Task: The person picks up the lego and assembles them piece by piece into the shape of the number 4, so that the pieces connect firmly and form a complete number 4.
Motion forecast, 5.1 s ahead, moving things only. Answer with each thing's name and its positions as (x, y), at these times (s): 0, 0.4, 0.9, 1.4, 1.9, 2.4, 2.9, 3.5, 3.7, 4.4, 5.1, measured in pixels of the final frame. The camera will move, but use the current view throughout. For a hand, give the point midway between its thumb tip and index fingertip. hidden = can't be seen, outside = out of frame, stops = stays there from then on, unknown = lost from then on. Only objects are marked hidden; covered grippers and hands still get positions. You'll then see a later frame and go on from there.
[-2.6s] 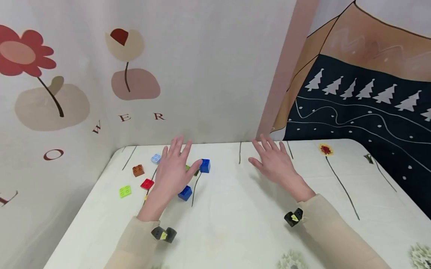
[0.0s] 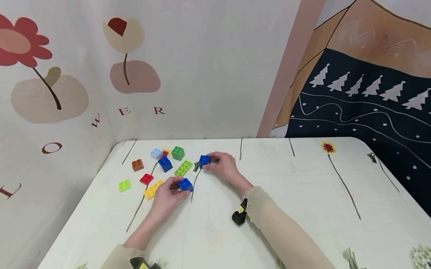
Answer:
blue square lego brick: (205, 161) (209, 162) (220, 166) (230, 174) (235, 177) (235, 178) stops
blue square lego brick: (185, 185) (185, 186) (186, 187) (194, 182) (204, 177) (220, 174) (234, 169) stops
left hand: (180, 186) (180, 186) (180, 187) (187, 182) (198, 177) (215, 173) (228, 168) stops
right hand: (198, 161) (203, 163) (214, 167) (224, 174) (229, 177) stops

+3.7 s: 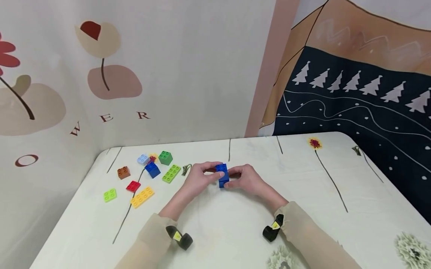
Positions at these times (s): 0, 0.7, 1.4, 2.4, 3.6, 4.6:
left hand: (217, 168) (218, 170) (219, 170) (215, 170) (161, 173) (166, 171)

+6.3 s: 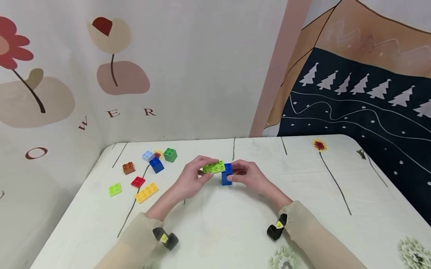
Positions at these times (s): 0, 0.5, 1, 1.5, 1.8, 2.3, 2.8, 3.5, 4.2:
left hand: (210, 168) (216, 168) (218, 167) (218, 167) (219, 167) (219, 167) (220, 168) (202, 167) (149, 178)

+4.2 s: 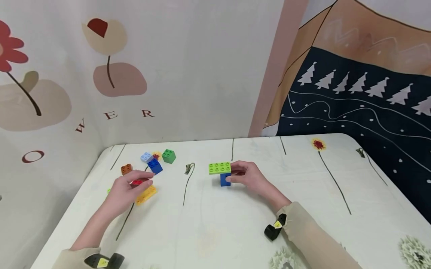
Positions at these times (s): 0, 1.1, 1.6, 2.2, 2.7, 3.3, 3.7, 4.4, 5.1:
long yellow lego plate: (146, 195) (151, 191) (151, 192) (155, 190) (167, 184) (194, 171) (204, 168) (208, 168) (208, 167)
left hand: (147, 179) (144, 191) (150, 191) (152, 188) (168, 184) (193, 171) (203, 167) (206, 168) (208, 167)

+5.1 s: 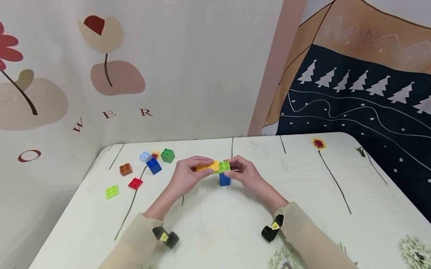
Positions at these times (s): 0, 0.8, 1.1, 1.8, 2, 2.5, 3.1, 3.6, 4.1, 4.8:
red square lego plate: (135, 184) (135, 184) (135, 184) (135, 184) (135, 184) (135, 184) (135, 184) (136, 184) (138, 186) (147, 184)
left hand: (207, 167) (208, 167) (208, 168) (198, 166) (181, 165) (139, 169) (132, 180) (131, 184) (132, 186) (143, 186)

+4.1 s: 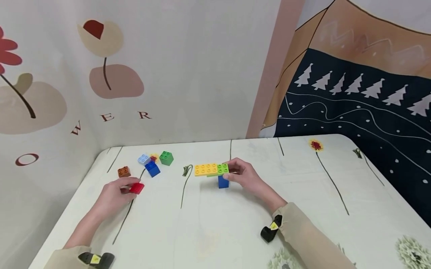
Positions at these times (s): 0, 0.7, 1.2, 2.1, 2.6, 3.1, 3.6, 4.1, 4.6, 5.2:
red square lego plate: (137, 188) (145, 186) (160, 185) (198, 178) stops
left hand: (131, 189) (142, 189) (155, 186) (190, 175) (194, 172) (195, 171) (195, 170) (195, 171) (195, 169) (194, 166)
right hand: (217, 171) (217, 171) (217, 171) (217, 171) (217, 171) (217, 171) (216, 169) (209, 167) stops

